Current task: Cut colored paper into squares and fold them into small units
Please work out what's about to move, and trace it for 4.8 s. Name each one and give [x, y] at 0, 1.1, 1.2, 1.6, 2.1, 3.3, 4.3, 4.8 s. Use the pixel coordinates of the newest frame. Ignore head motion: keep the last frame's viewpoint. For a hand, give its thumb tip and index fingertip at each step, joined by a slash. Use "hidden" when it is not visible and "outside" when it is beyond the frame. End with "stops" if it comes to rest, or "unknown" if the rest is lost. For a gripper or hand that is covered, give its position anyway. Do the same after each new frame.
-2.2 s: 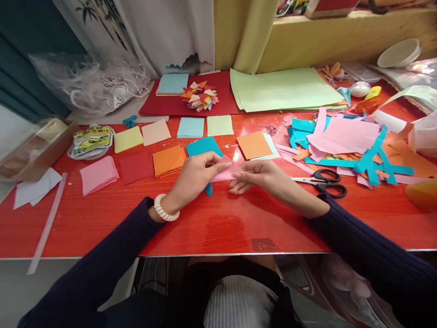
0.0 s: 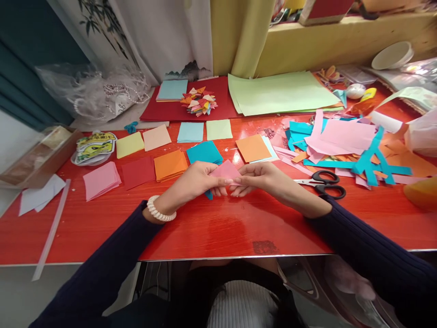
pink paper square: [227, 173] [232, 174] [235, 162] [227, 168] [222, 161] [227, 165] [231, 162] [231, 156]
left hand: [236, 181]/[229, 188] [213, 182]/[209, 184] [213, 178]/[213, 173] [230, 174]/[226, 177] [230, 175]/[222, 182] [213, 161]/[218, 156] [205, 164]/[226, 156] [212, 172]/[231, 159]
right hand: [234, 181]/[232, 186] [236, 184]/[234, 191] [237, 176]/[235, 185] [232, 180]/[228, 190] [230, 183]/[229, 192] [235, 179]/[244, 191] [237, 173]/[243, 186] [237, 174]/[240, 188]

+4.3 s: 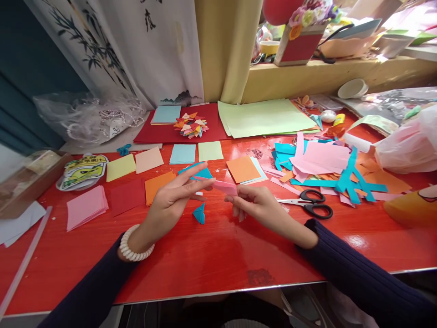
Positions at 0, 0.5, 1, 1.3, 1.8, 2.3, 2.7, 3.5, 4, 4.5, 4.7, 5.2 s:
pink paper square: [221, 187] [221, 181] [213, 205] [220, 195] [220, 206] [228, 201] [227, 198] [219, 206] [217, 204] [217, 201] stops
left hand: [195, 191]/[215, 183] [203, 198]/[220, 185] [197, 197]/[206, 206] [205, 191]/[213, 195] [218, 210]/[227, 179] [214, 212]/[219, 208] [219, 213]/[225, 213] [219, 202]/[221, 199] [215, 198]/[220, 198] [213, 196]/[217, 195] [212, 194]/[214, 193] [212, 193]/[214, 193]
right hand: [227, 198]/[234, 210] [227, 199]/[231, 212] [223, 212]/[225, 213] [228, 201]/[230, 213] [229, 197]/[222, 195] [230, 195]/[226, 194] [229, 196]/[225, 199] [224, 205]/[223, 216] [225, 204]/[221, 203] [225, 200]/[222, 193] [221, 202]/[218, 211] [223, 198]/[226, 221]

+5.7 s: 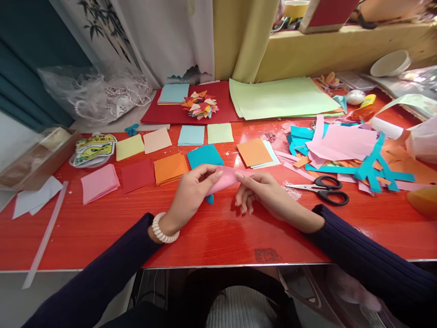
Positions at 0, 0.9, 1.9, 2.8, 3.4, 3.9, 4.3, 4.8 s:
pink paper square: [224, 179] [225, 179] [227, 180] [235, 162] [221, 180] [220, 177] [220, 176] [229, 162]
left hand: [223, 171]/[224, 174] [224, 173]/[225, 174] [225, 175]/[225, 179] [271, 210]/[258, 186] [258, 179]/[254, 172] [250, 181]/[242, 193] [244, 175]/[241, 192] [231, 168]/[246, 182]
right hand: [236, 174]/[238, 204] [239, 173]/[238, 202] [244, 171]/[242, 188] [255, 154]/[259, 185] [247, 171]/[241, 184] [246, 171]/[246, 192] [247, 169]/[249, 195] [256, 160]/[263, 186]

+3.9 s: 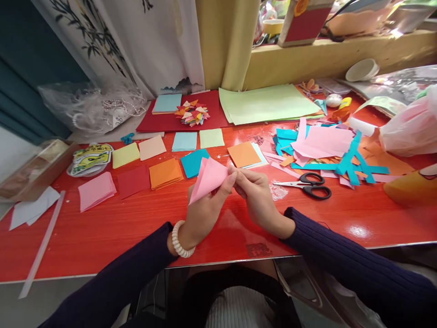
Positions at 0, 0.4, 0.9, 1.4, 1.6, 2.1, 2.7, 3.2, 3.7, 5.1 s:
pink paper square: [209, 178] [208, 176] [217, 163] [219, 163] [220, 163] [221, 168] [222, 166] [223, 163] [227, 183] [233, 196]
left hand: [235, 179]/[230, 191] [230, 174]/[229, 191] [218, 169]/[232, 181] [216, 172]/[223, 183] [212, 172]/[224, 182] [210, 183]/[228, 194] [196, 174]/[217, 185] [206, 171]/[214, 171] [212, 178]/[222, 169] [230, 220]/[230, 209]
right hand: [231, 170]/[232, 190] [232, 169]/[235, 192] [240, 160]/[249, 184] [240, 162]/[240, 181] [240, 163]/[238, 181] [244, 166]/[244, 185] [246, 165]/[243, 183] [237, 165]/[232, 181] [226, 180]/[226, 192] [248, 207]/[244, 209]

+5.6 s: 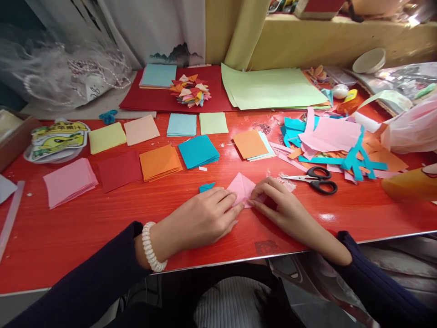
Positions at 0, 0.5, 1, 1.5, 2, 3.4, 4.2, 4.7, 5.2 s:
pink paper square: [240, 190] [242, 189] [241, 188] [242, 188] [242, 188] [240, 198] [239, 197] [242, 199] [245, 208]
left hand: [236, 221]/[243, 205] [238, 218]/[244, 202] [239, 214]/[242, 203] [240, 215]/[241, 204] [246, 224]/[244, 206] [230, 216]/[234, 215] [231, 223]/[236, 220] [231, 223]/[235, 221] [217, 210]/[233, 214]
right hand: [253, 199]/[255, 202] [253, 198]/[255, 201] [255, 198]/[255, 198] [254, 198]/[256, 200] [255, 198]/[258, 201] [250, 210]/[248, 212] [251, 208]/[247, 203] [269, 221]/[253, 210] [270, 222]/[251, 215]

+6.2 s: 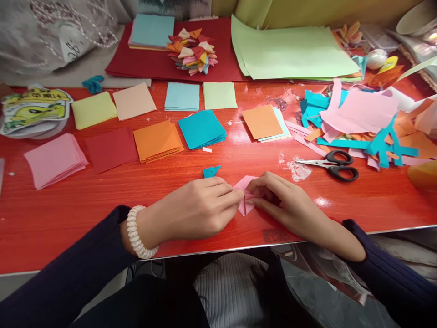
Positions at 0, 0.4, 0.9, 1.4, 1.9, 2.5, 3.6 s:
left hand: [233, 209]/[236, 209] [233, 209]/[239, 209] [227, 209]/[238, 210] [227, 210]/[239, 208] [229, 213]/[244, 210] [233, 216]/[244, 211] [233, 215]/[249, 208]
right hand: [252, 197]/[252, 197] [251, 197]/[252, 195] [265, 206]/[252, 205] [259, 204]/[250, 208] [254, 202]/[249, 204] [260, 213]/[259, 203] [283, 217]/[262, 204]

